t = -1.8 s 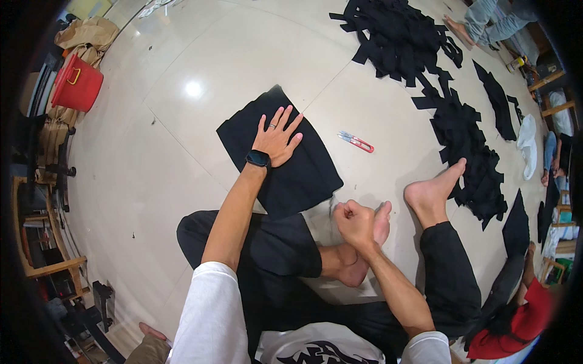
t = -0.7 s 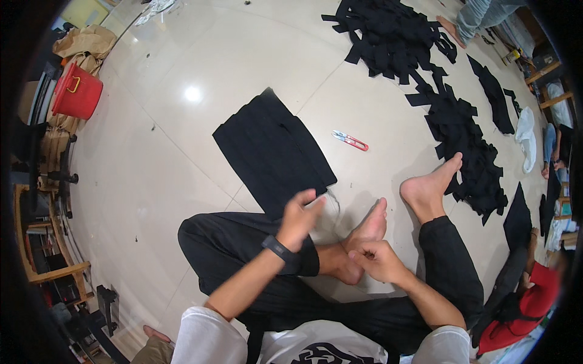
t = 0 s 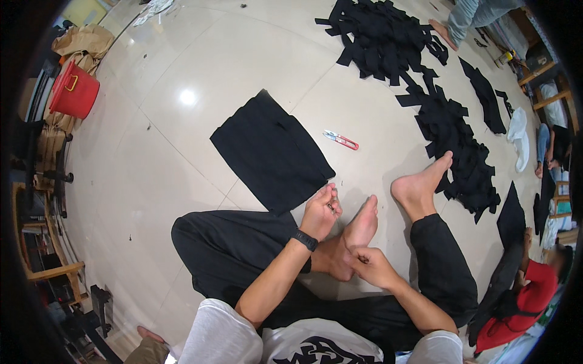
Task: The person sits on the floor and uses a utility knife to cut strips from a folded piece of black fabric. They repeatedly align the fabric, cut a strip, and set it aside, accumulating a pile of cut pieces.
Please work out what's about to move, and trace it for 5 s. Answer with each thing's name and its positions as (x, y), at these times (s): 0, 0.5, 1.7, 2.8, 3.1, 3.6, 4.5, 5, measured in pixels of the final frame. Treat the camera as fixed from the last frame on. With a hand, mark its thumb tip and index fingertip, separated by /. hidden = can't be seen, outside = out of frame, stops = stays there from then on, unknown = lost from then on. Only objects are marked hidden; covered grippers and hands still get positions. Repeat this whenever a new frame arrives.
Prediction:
bunch of black threads: (363, 258) (396, 186) (335, 180) (377, 214) (398, 230) (360, 109) (340, 181) (359, 192)
left hand: (328, 188)/(336, 187) (331, 221)/(331, 226) (298, 139)/(294, 124) unknown
right hand: (344, 260)/(349, 267) (444, 164)/(451, 152) (341, 184)/(342, 185) (374, 214)/(386, 227) (396, 233)/(407, 245) (337, 126)/(341, 136) (331, 180)/(339, 191) (348, 193)/(360, 205)

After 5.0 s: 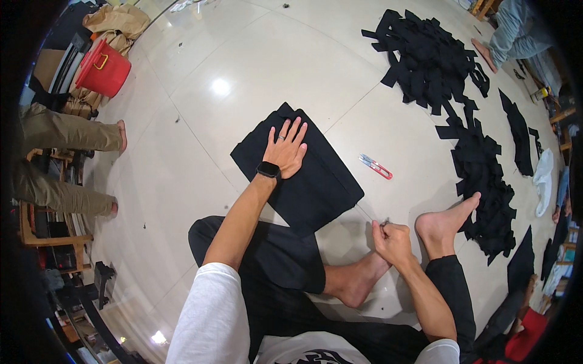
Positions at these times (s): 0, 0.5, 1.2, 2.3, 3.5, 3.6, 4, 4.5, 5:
bunch of black threads: (383, 225) (409, 253) (428, 289) (373, 187) (370, 212) (375, 214) (389, 232) (407, 258) (418, 278)
right hand: (373, 225)/(383, 237) (399, 251)/(408, 266) (417, 285)/(424, 299) (358, 188)/(362, 194) (358, 215)/(369, 227) (363, 218)/(373, 230) (376, 236)/(387, 246) (395, 259)/(405, 270) (409, 277)/(416, 289)

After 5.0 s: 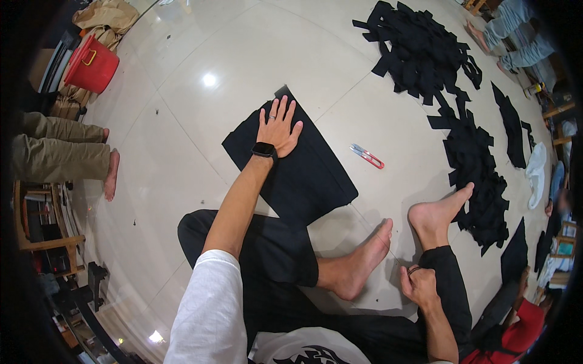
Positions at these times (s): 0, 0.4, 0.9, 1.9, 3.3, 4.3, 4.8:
bunch of black threads: (413, 270) (413, 284) (365, 142) (378, 213) (367, 159) (372, 209) (393, 230)
right hand: (403, 270)/(411, 282) (403, 285)/(412, 294) (347, 151)/(346, 153) (366, 208)/(376, 223) (362, 164)/(352, 169) (360, 206)/(370, 221) (379, 227)/(390, 243)

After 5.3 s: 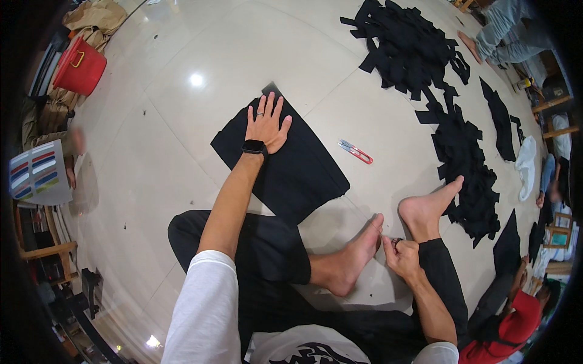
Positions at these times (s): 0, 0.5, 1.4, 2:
bunch of black threads: (396, 242) (409, 274) (363, 175) (403, 239)
right hand: (384, 240)/(395, 255) (397, 269)/(407, 283) (346, 182)/(358, 189) (392, 240)/(403, 249)

